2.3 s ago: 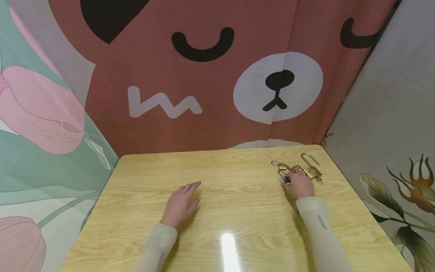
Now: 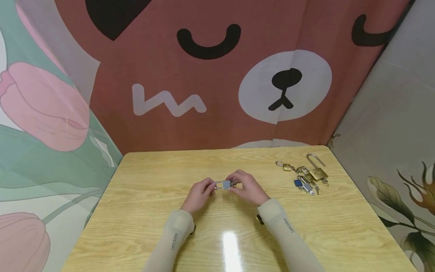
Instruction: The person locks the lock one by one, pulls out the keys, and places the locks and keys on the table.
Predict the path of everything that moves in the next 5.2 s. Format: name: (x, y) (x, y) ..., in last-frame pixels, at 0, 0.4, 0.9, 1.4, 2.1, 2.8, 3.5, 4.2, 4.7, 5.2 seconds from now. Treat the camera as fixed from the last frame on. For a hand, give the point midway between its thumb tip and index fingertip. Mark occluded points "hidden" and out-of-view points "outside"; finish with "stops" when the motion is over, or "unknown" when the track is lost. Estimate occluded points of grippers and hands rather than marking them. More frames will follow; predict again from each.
bunch of silver keys: (235, 184) (235, 183) (235, 184) (234, 185) (234, 189) (234, 190) (234, 185) (235, 186) (238, 190) (237, 198)
left hand: (217, 187) (217, 186) (221, 187) (228, 187) (228, 186) (228, 188) (227, 186) (227, 187) (225, 186) (224, 186)
right hand: (229, 186) (229, 186) (228, 186) (227, 186) (231, 185) (233, 188) (232, 187) (233, 188) (237, 192) (237, 200)

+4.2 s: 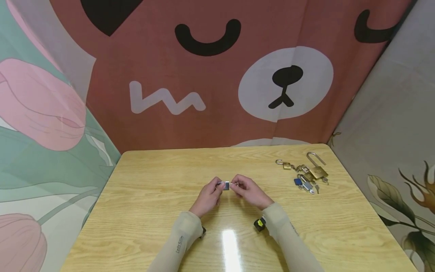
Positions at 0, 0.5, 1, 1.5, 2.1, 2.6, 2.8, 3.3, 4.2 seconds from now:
silver padlock: (226, 186) (223, 184) (222, 185) (223, 186) (226, 191) (226, 191) (226, 191) (225, 197) (227, 199)
bunch of silver keys: (235, 185) (238, 189) (236, 197) stops
left hand: (227, 186) (224, 185) (223, 186) (225, 187) (228, 189) (228, 189) (227, 190) (225, 198) (227, 201)
right hand: (232, 187) (237, 191) (236, 199) (233, 189) (224, 190) (226, 191) (226, 193) (224, 199) (226, 198)

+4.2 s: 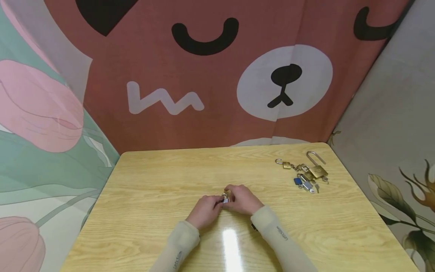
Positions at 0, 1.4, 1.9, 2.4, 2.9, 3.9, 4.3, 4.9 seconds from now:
silver padlock: (307, 185) (306, 183) (284, 170) (241, 176) (231, 178) (228, 178) stops
small silver key: (312, 190) hidden hidden hidden (239, 179) (235, 177) (233, 178) (232, 179)
left hand: (226, 202) (252, 199) (246, 191) (233, 175) (226, 178) stops
right hand: (225, 198) (309, 189) (286, 174) (244, 178) (234, 180) (229, 178) (226, 180) (235, 183)

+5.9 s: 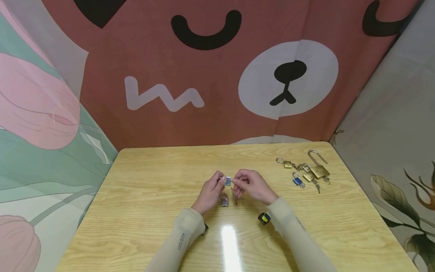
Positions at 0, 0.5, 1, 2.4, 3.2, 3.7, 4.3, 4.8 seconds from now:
right hand: (235, 182) (244, 181) (239, 182) (224, 187) (224, 182) (223, 184) (246, 176) (298, 182)

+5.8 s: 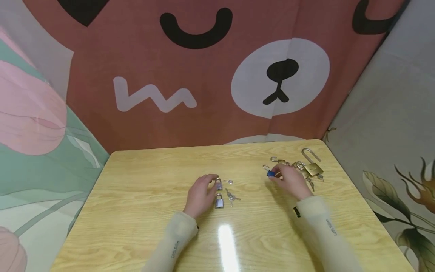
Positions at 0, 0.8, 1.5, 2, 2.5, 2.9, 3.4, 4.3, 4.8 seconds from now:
blue padlock: (271, 174) (226, 185) (227, 180) (228, 180) (225, 180) (224, 178) (227, 180) (220, 177) (221, 181)
tiny silver key: hidden hidden hidden hidden hidden hidden (231, 180) (247, 179) (249, 181)
right hand: (272, 176) (228, 188) (228, 180) (229, 180) (225, 178) (229, 177) (232, 178) (249, 179) (250, 181)

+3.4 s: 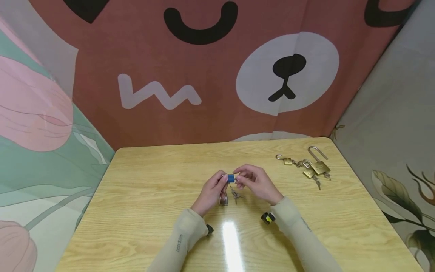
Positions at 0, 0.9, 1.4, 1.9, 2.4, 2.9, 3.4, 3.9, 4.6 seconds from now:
blue padlock: (231, 178) (224, 175) (226, 179) (228, 182) (233, 188) (239, 181) (248, 182) stops
tiny silver key: (236, 178) (252, 177) (253, 179) stops
left hand: (230, 179) (224, 177) (226, 180) (228, 184) (235, 186) (241, 184) (242, 187) stops
right hand: (236, 176) (254, 177) (255, 179) (250, 176) (232, 189) (239, 181) (248, 183) (249, 183) (287, 162)

